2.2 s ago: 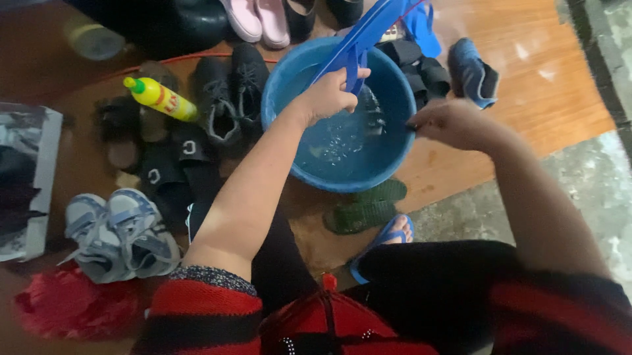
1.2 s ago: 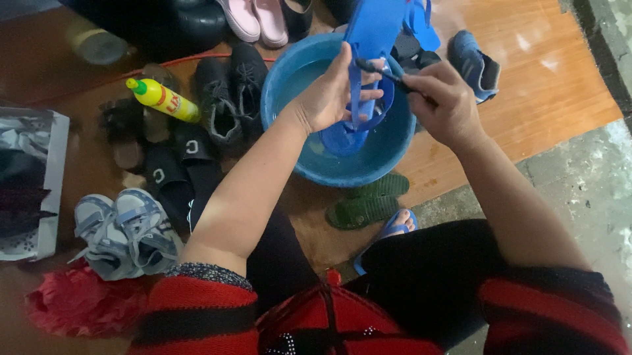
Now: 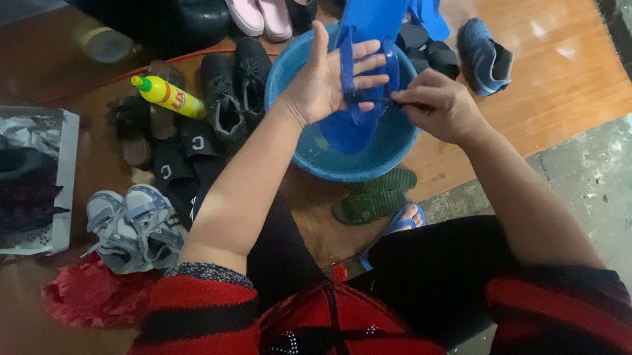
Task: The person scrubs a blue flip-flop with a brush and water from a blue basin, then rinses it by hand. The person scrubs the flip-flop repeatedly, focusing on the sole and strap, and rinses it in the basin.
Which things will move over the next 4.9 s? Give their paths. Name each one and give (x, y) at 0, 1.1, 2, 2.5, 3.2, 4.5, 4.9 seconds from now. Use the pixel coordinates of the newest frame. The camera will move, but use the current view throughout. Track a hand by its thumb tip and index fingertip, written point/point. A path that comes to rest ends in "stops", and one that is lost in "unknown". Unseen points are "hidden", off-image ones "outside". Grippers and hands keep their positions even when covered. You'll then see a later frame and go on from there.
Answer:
blue flip-flop: (365, 54) (354, 45) (345, 46) (343, 44) (331, 49) (345, 44) (336, 40)
dark toothbrush: (385, 101) (387, 109) (393, 62) (384, 73) (391, 71) (372, 74) (377, 80)
left hand: (317, 32)/(379, 44) (298, 21)/(362, 21) (353, 62)/(363, 48) (353, 66)/(362, 38) (351, 52)/(349, 26) (322, 32)/(359, 9) (312, 28)/(348, 3)
right hand: (405, 106)/(395, 97) (410, 110)/(400, 102) (408, 83)/(404, 66) (403, 91)/(395, 76) (413, 83)/(406, 71) (392, 93)/(385, 74) (402, 96)/(392, 78)

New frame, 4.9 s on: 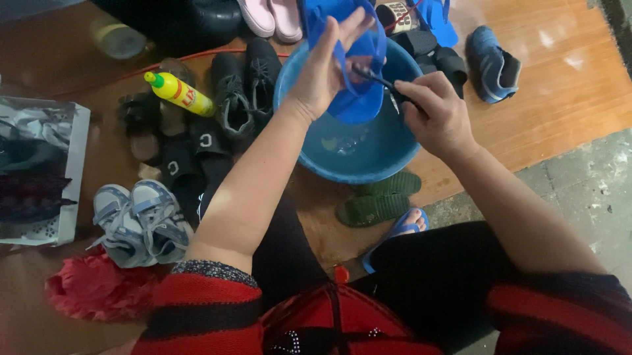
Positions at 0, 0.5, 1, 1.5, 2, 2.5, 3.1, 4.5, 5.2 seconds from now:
blue flip-flop: (348, 44) (343, 44) (341, 43) (352, 52) (361, 59) (339, 60) (323, 64) (345, 61) (351, 48)
dark toothbrush: (386, 85) (400, 75) (393, 86) (422, 57) (418, 63) (418, 76) (360, 154) (397, 83) (399, 91)
left hand: (325, 31)/(360, 9) (324, 30)/(354, 8) (326, 27)/(347, 7) (355, 50)/(366, 34) (359, 58)/(374, 46) (344, 49)/(354, 37) (338, 51)/(347, 48) (348, 41)/(376, 45) (363, 50)/(380, 34)
right hand: (410, 101)/(401, 83) (426, 93)/(418, 76) (420, 96)/(408, 84) (436, 80)/(434, 63) (427, 81)/(424, 61) (428, 94)/(424, 80) (373, 156)/(364, 157) (425, 97)/(411, 84) (424, 100)/(408, 90)

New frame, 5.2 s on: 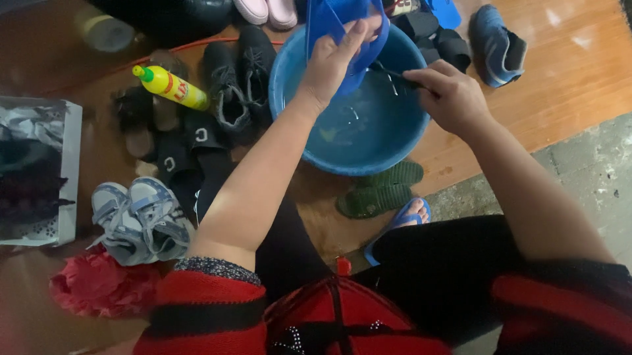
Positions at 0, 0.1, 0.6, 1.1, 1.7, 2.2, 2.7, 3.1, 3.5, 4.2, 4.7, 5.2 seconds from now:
blue flip-flop: (346, 30) (350, 32) (342, 26) (387, 25) (383, 35) (342, 66) (285, 79) (298, 52) (337, 47) (330, 56) (326, 34) (326, 25)
dark toothbrush: (397, 75) (400, 73) (391, 76) (440, 37) (419, 31) (358, 41) (373, 80) (366, 100) (315, 78) (334, 76) (314, 82) (305, 81)
left hand: (358, 32)/(376, 14) (361, 33)/(379, 12) (339, 23)/(355, 4) (396, 74)/(413, 61) (360, 65)/(339, 38) (336, 56)/(321, 25) (269, 55)/(262, 60) (275, 48)/(263, 33) (314, 52)/(309, 36) (313, 67)/(299, 41) (302, 51)/(296, 25) (297, 41)/(289, 19)
right hand: (424, 84)/(407, 74) (424, 82)/(406, 71) (413, 87)/(398, 70) (418, 50)/(411, 46) (409, 49)/(408, 47) (368, 65)/(380, 71) (375, 96)/(372, 96) (366, 116)/(364, 100) (324, 110)/(322, 81) (339, 108)/(341, 80) (322, 115)/(319, 87) (316, 114)/(312, 89)

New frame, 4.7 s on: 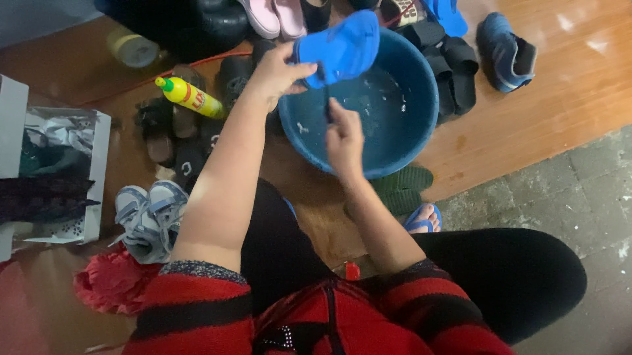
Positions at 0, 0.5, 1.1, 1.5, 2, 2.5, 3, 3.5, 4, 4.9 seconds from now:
blue flip-flop: (338, 51) (337, 44) (338, 60) (345, 78) (338, 58) (335, 58) (327, 59) (323, 76) (331, 84) (297, 77)
dark toothbrush: (327, 97) (318, 96) (350, 92) (368, 90) (380, 97) (379, 93) (363, 103) (340, 97) (356, 99) (352, 111)
left hand: (315, 68)/(309, 44) (310, 59)/(303, 39) (309, 69)/(305, 50) (319, 81)/(311, 58) (302, 64)/(301, 52) (299, 60)/(294, 44) (291, 64)/(292, 50) (291, 70)/(288, 56) (295, 78)/(298, 67) (272, 73)/(270, 62)
right hand: (335, 127)/(332, 101) (328, 127)/(324, 103) (355, 121)/(354, 98) (368, 116)/(372, 93) (379, 120)/(384, 97) (379, 117)/(383, 94) (367, 124)/(365, 99) (350, 122)/(347, 103) (358, 118)/(352, 110) (366, 132)/(355, 114)

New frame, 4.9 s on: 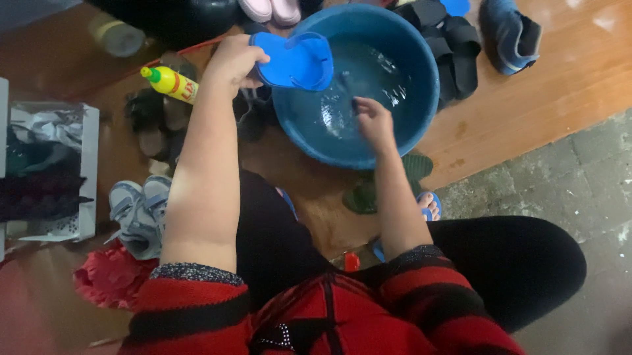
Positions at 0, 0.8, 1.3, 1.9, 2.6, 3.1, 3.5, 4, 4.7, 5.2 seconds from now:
blue flip-flop: (293, 61) (299, 55) (309, 71) (310, 67) (312, 49) (303, 59) (306, 59) (328, 67) (319, 44) (316, 42)
dark toothbrush: (352, 97) (365, 88) (362, 89) (375, 88) (371, 86) (368, 114) (365, 81) (324, 74) (336, 78) (322, 86)
left hand: (267, 56)/(265, 45) (261, 46)/(251, 32) (266, 59)/(264, 51) (269, 53)/(266, 39) (275, 48)/(268, 31) (276, 55)/(274, 46) (290, 58)/(276, 40) (310, 69)/(302, 48) (298, 49)/(295, 34) (292, 45)/(281, 28)
right hand: (366, 118)/(354, 100) (374, 111)/(369, 92) (371, 111)/(365, 88) (380, 110)/(380, 91) (375, 109)/(377, 89) (378, 131)/(370, 116) (376, 104)/(370, 84) (337, 109)/(331, 82) (344, 107)/(342, 88) (332, 116)/(329, 93)

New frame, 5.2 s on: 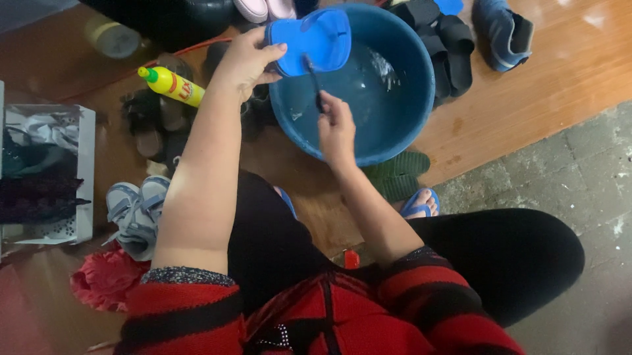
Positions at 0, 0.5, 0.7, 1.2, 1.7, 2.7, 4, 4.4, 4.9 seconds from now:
blue flip-flop: (309, 43) (304, 39) (307, 46) (310, 43) (317, 38) (327, 54) (311, 43) (311, 39) (308, 36)
dark toothbrush: (316, 87) (368, 103) (358, 127) (311, 83) (298, 89) (350, 80) (336, 80) (328, 82) (338, 86)
left hand: (285, 47)/(274, 30) (272, 40)/(268, 24) (277, 40)/(267, 27) (284, 38)/(280, 27) (286, 37)/(284, 24) (292, 48)/(291, 33) (270, 34)/(268, 24) (270, 31)/(262, 19) (262, 32)/(265, 22)
right hand: (327, 116)/(323, 94) (364, 115)/(373, 98) (359, 135)/(363, 130) (316, 117)/(317, 93) (306, 121)/(303, 102) (346, 103)/(349, 87) (337, 107)/(339, 90) (332, 110)/(332, 93) (343, 110)/(341, 90)

